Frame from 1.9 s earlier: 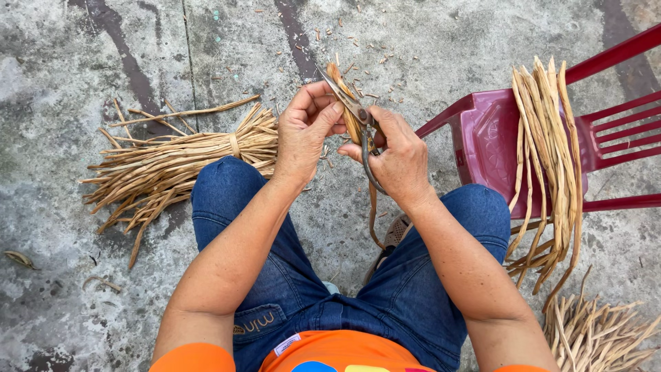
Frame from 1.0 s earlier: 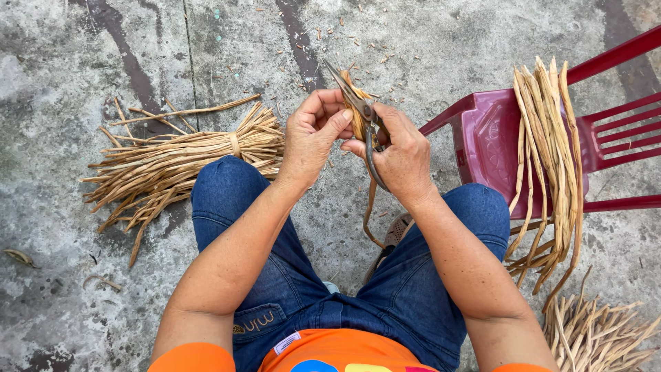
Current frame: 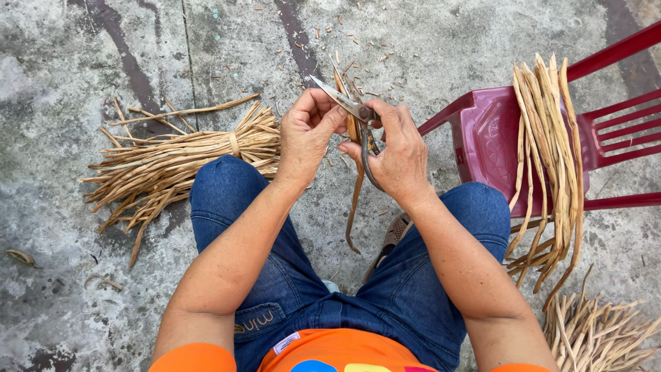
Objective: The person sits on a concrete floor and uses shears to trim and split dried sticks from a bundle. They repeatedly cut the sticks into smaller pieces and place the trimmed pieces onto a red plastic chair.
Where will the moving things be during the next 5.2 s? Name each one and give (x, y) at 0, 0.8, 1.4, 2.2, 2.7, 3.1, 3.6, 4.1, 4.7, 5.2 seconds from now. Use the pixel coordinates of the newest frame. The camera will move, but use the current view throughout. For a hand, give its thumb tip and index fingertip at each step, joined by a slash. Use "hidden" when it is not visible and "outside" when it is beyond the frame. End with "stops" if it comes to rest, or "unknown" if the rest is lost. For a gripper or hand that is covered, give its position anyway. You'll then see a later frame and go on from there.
metal shears: (362, 116) (305, 128) (355, 152) (327, 155) (470, 146) (644, 136) (572, 158) (447, 120) (381, 163) (355, 150)
dried stick with hooked tail: (360, 165) (308, 174) (341, 188) (269, 126) (452, 152) (626, 177) hidden hidden hidden hidden
left hand: (342, 109)/(340, 104) (291, 118)/(288, 111) (331, 141)/(331, 134) (221, 99)/(216, 83) (215, 87)/(225, 80) (230, 90)/(239, 90) (219, 86)/(224, 82) (142, 91)/(149, 98) (259, 187)/(257, 171) (233, 157)/(233, 155)
right hand: (339, 150)/(369, 102) (288, 166)/(310, 126) (335, 173)/(351, 145) (324, 174)/(333, 146) unknown

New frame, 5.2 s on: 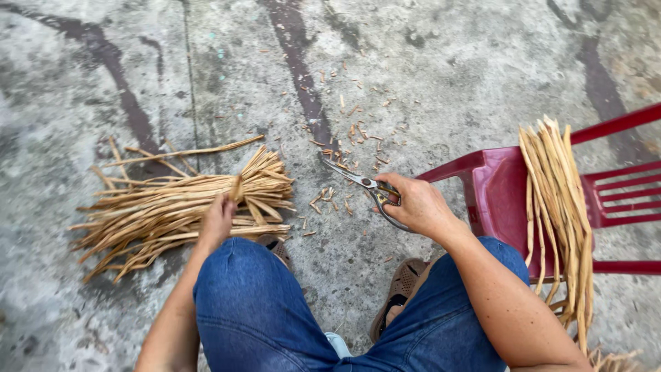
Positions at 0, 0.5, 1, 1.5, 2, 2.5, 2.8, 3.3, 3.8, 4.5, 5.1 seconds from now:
metal shears: (371, 186) (355, 153) (366, 133) (345, 156) (340, 166) (341, 168) (343, 168) (361, 159) (350, 164) (348, 167) (350, 170)
orange-brown dried stick: (233, 193) (213, 129) (305, 180) (325, 200) (327, 213) (330, 215) (331, 212) (336, 194) (335, 201) stops
left hand: (237, 191)/(237, 188) (216, 117)/(227, 92) (286, 129)/(293, 111) (319, 141)/(312, 118) (319, 155)/(309, 140) (323, 155)/(314, 139) (323, 155)/(315, 138) (323, 153)/(320, 135) (323, 157)/(321, 141) stops
right hand: (377, 208)/(378, 177) (356, 179)/(365, 147) (345, 172)/(366, 120) (326, 194)/(349, 141) (319, 204)/(343, 153) (322, 203)/(347, 154) (326, 203)/(349, 156) (335, 195)/(357, 146) (328, 206)/(353, 152) (326, 210)/(349, 155) (329, 205)/(356, 158)

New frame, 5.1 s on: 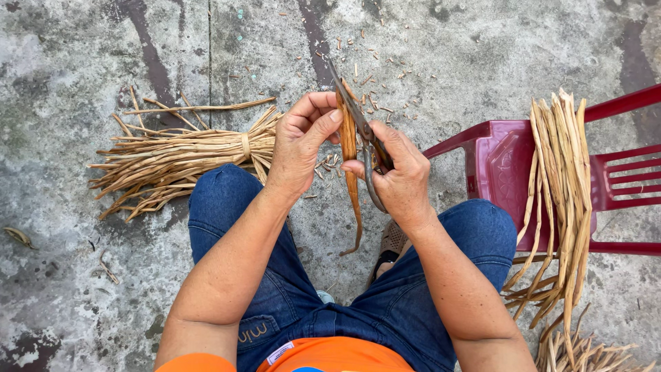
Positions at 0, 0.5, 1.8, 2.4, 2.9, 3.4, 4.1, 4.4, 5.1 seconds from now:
metal shears: (366, 133) (378, 126) hidden (643, 149) (413, 183) (405, 186) (395, 142) (408, 96) (444, 87)
tan dried stick: hidden hidden hidden hidden hidden hidden (237, 113) (314, 78) (373, 162)
left hand: (338, 114)/(341, 104) (336, 111)/(339, 103) (301, 91)/(300, 84) (277, 83)/(275, 78) unknown
right hand: (342, 167)/(373, 121) (361, 156)/(373, 119) unknown

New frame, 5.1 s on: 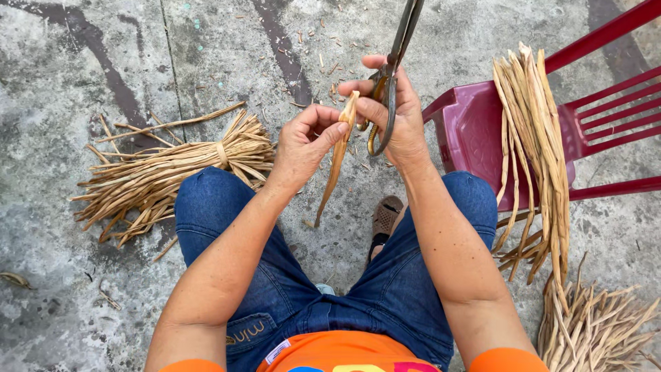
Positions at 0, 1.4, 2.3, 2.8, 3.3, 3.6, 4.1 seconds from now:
metal shears: (393, 67) (349, 122) (344, 126) (352, 127) (344, 123) (344, 125) (348, 131)
left hand: (345, 126)/(343, 122) (317, 110)/(314, 101) stops
right hand: (361, 101)/(370, 63) (331, 158)/(350, 108) (326, 161)/(343, 115) (331, 155)/(344, 119) (321, 163)/(347, 109) (322, 161)/(348, 114) (329, 157)/(343, 120)

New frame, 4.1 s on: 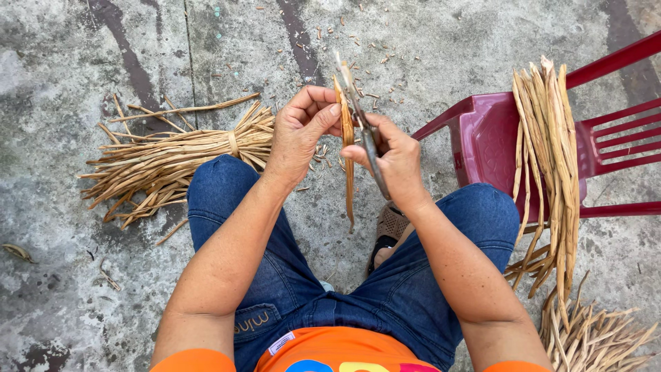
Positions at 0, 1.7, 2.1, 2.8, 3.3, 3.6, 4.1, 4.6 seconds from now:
metal shears: (365, 127) hidden (594, 83) (361, 111) (358, 115) (406, 92) (402, 118) (378, 123)
left hand: (335, 105)/(338, 98) (280, 81)/(279, 74) (290, 87)/(289, 77) (337, 104)/(284, 58) (290, 81)/(274, 60) (295, 104)/(289, 91) (252, 181)/(242, 175) (262, 191)/(255, 187)

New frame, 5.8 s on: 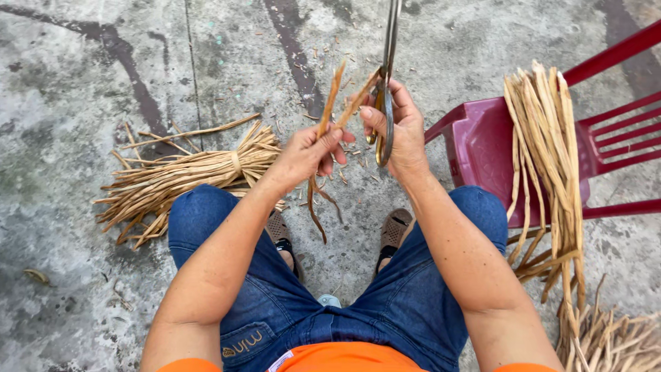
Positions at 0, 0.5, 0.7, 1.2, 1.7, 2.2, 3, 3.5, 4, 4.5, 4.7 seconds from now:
metal shears: (385, 77) (388, 85) (387, 87) (365, 132) (358, 132) (359, 129) (355, 130) (360, 130) (354, 133) (352, 137) (366, 127)
long brown dried stick: (318, 139) (324, 142) (324, 142) (308, 144) (309, 139) (305, 140) (309, 140) (304, 140) stops
pale dried stick: (343, 120) (361, 139) (359, 134) (337, 148) (334, 143) (332, 149) (335, 147) stops
left hand: (339, 132)/(352, 139) (352, 132)/(356, 129) (358, 135)/(356, 129) (329, 119)/(335, 118) (334, 122)/(333, 109) (331, 123)/(332, 112) (334, 124)/(339, 116) (326, 120)/(333, 115) (323, 117)/(327, 115) (325, 118)/(329, 120) (325, 119)/(329, 120)
right hand: (364, 110)/(376, 81) (362, 119)/(375, 86) (363, 117)/(374, 86) (344, 161)/(357, 124) (337, 161)/(357, 120) (337, 163)/(358, 119) (333, 161)/(352, 125) (339, 158)/(358, 122) (332, 165)/(356, 123) (332, 164)/(350, 131) (343, 148)/(355, 121)

